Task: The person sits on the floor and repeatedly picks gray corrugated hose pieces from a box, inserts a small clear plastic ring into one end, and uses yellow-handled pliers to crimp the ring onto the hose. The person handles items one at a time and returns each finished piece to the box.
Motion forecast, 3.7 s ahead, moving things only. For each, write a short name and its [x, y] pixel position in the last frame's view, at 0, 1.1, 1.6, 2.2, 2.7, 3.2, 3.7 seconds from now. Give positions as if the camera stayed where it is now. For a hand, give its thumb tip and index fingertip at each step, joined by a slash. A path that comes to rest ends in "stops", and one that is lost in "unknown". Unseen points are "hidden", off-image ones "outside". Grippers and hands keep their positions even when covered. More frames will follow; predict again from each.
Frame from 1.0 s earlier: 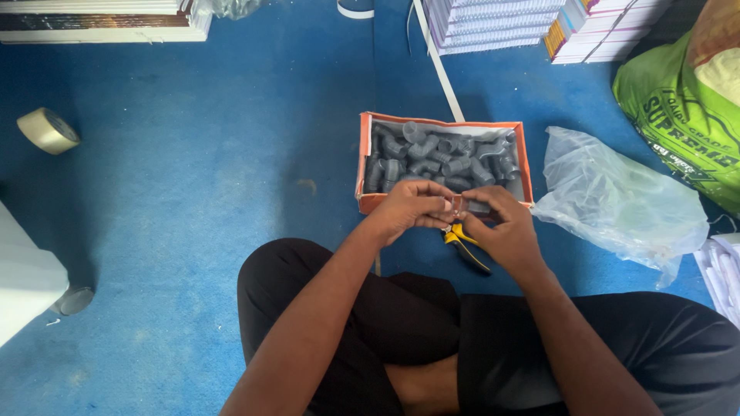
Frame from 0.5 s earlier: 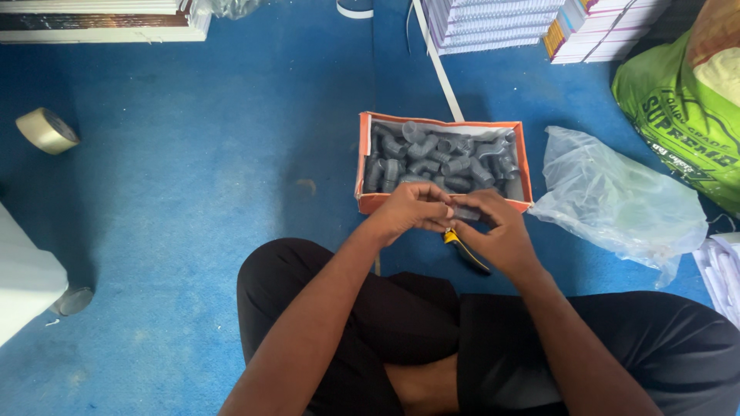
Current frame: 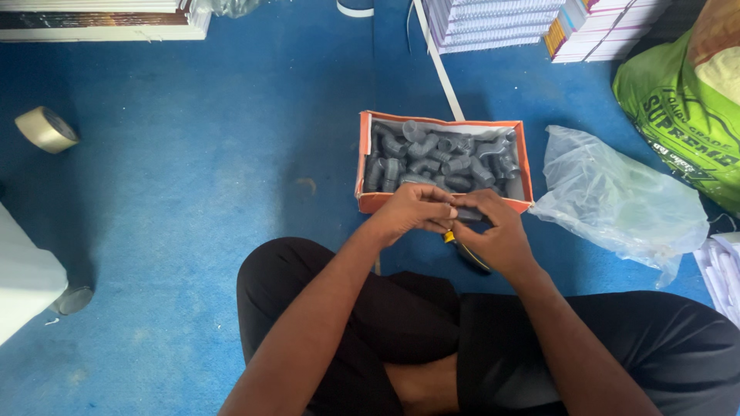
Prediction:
right hand: [452, 226]/[454, 202] [454, 225]/[455, 198] [454, 225]/[456, 204] [464, 216]/[464, 197] [451, 228]/[452, 197] [452, 224]/[454, 204] [461, 219]/[462, 197]

